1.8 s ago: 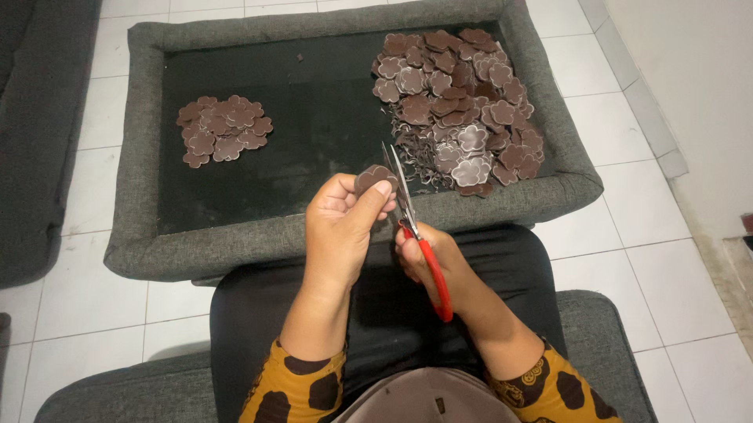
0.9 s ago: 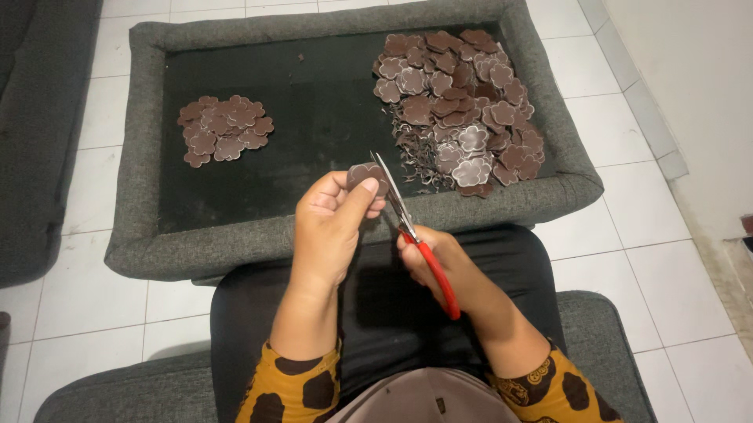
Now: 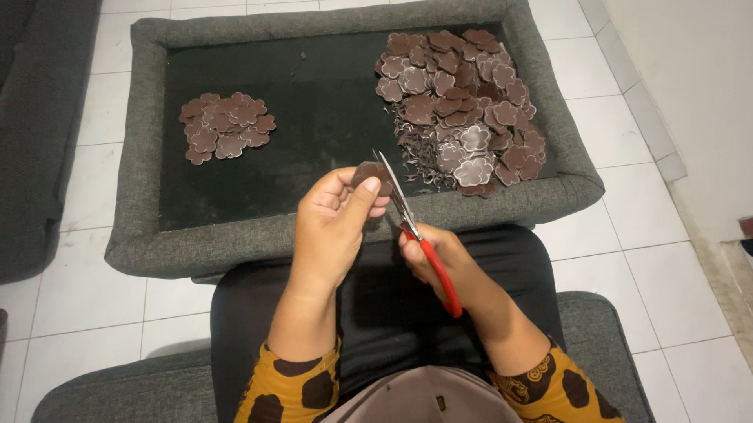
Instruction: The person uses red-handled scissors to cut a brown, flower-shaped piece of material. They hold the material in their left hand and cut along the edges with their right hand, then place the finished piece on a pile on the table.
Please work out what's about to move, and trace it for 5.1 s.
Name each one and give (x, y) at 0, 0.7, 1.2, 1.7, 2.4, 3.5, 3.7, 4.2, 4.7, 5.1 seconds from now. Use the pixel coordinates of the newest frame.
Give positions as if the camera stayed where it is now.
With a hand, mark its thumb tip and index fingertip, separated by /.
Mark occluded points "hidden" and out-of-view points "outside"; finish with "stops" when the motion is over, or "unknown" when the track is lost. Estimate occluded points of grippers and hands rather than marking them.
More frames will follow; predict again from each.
brown flower-shaped cutout: (373, 180) (372, 186) (370, 189) (372, 194) (382, 198) (385, 195) (391, 199) (395, 206) (394, 204) (402, 208)
left hand: (373, 184)/(379, 176) (372, 194)/(354, 170) (369, 197)/(353, 177) (371, 203)/(351, 176) (380, 201)/(375, 197) (386, 202)/(380, 192) (390, 202)/(387, 201) (395, 213)/(397, 207) (394, 206)/(393, 203) (403, 211)/(401, 210)
right hand: (405, 245)/(407, 259) (404, 256)/(411, 265) (403, 258)/(410, 268) (401, 266)/(414, 269) (414, 271)/(403, 267) (414, 274)/(413, 265) (424, 271)/(403, 259) (424, 272)/(411, 264) (420, 271)/(415, 262) (428, 270)/(404, 256)

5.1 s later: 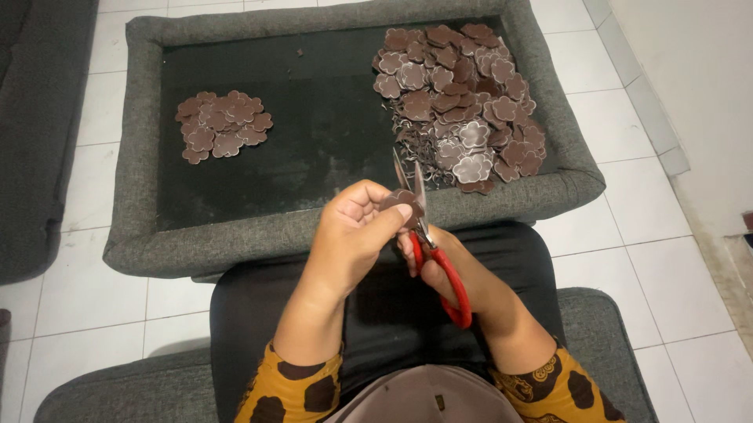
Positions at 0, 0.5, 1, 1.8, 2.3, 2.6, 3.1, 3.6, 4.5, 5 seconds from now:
red-handled scissors: (426, 237) (425, 235) (427, 234) (423, 236) (421, 230) (413, 239) stops
brown flower-shaped cutout: (401, 206) (402, 203) (403, 204) (388, 204) (375, 191) (374, 196) (380, 195) (383, 195) (368, 190) (374, 188)
left hand: (402, 209)/(400, 207) (404, 205)/(401, 210) (402, 203)/(398, 209) (387, 203)/(387, 203) (376, 189)/(382, 186) (376, 192)/(379, 194) (382, 191)/(386, 192) (385, 190)/(389, 193) (376, 195)/(375, 189) (383, 194)/(377, 184)
right hand: (427, 269)/(403, 254) (415, 254)/(412, 252) (418, 253)/(408, 252) (411, 252)/(421, 259) (411, 251)/(407, 249) (405, 266)/(404, 261) (406, 255)/(399, 259) (411, 254)/(397, 257) (400, 269)/(395, 261) (404, 270)/(399, 258)

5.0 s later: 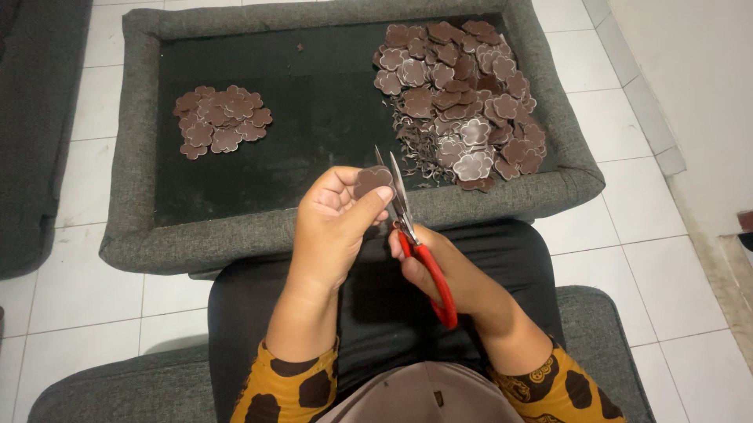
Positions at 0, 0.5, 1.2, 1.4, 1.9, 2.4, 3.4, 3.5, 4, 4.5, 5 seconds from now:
brown flower-shaped cutout: (374, 184) (379, 181) (371, 183) (368, 184) (367, 186) (369, 192) (368, 201) (367, 200) (375, 196) (383, 204) (382, 202)
left hand: (383, 191)/(377, 181) (389, 187)/(379, 176) (381, 189)/(371, 177) (377, 192)/(366, 175) (371, 195)/(362, 172) (374, 200)/(362, 170) (370, 212)/(356, 175) (371, 210)/(357, 173) (377, 203)/(367, 186) (390, 208)/(383, 200) (385, 210)/(374, 194)
right hand: (404, 267)/(399, 255) (402, 247)/(397, 253) (407, 248)/(410, 262) (405, 252)/(411, 262) (401, 255)/(409, 264) (403, 262)/(409, 265) (399, 277)/(411, 271) (402, 275)/(411, 271) (404, 276)/(405, 264) (419, 285)/(401, 267) (420, 291)/(412, 269)

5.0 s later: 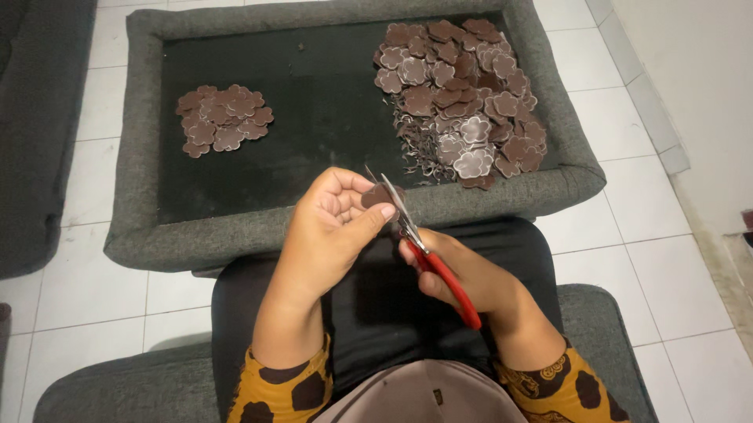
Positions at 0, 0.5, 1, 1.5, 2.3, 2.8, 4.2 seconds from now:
brown flower-shaped cutout: (382, 200) (383, 204) (384, 206) (392, 210) (398, 209) (396, 206) (387, 196)
left hand: (385, 208)/(374, 192) (386, 208)/(378, 197) (386, 210)/(377, 197) (394, 212)/(389, 207) (403, 208)/(403, 207) (399, 207)/(398, 207) (387, 193)/(386, 191)
right hand: (420, 289)/(413, 267) (420, 296)/(409, 274) (424, 291)/(417, 276) (427, 294)/(407, 271) (428, 276)/(408, 262) (435, 287)/(409, 266) (415, 247)/(416, 261)

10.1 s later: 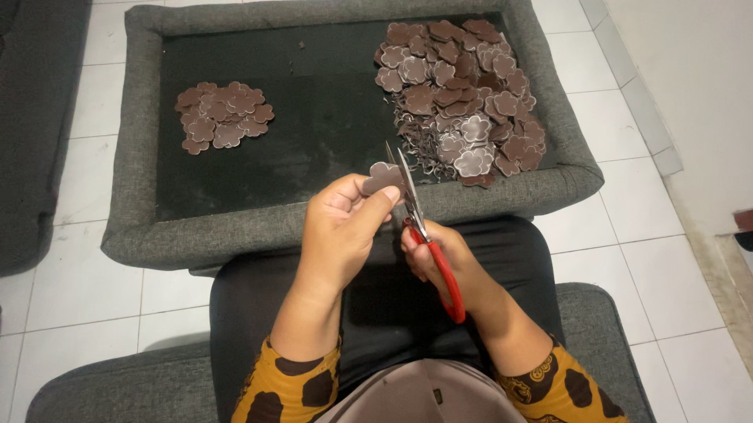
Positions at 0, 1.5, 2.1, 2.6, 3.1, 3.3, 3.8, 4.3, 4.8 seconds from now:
brown flower-shaped cutout: (384, 181) (374, 192) (375, 193) (383, 195) (390, 198) (391, 199) (393, 201) (390, 200) (400, 207)
left hand: (389, 193)/(395, 193) (374, 202)/(382, 202) (377, 202)/(385, 203) (382, 202)/(390, 202) (392, 205)/(388, 199) (394, 206)/(390, 198) (394, 204)/(391, 197) (392, 202)/(390, 197) (396, 209)/(395, 205)
right hand: (415, 251)/(411, 256) (409, 263)/(410, 265) (409, 263)/(411, 267) (405, 272)/(405, 265) (423, 276)/(401, 263) (423, 276)/(407, 264) (426, 254)/(405, 272) (425, 275)/(417, 266) (433, 276)/(409, 258)

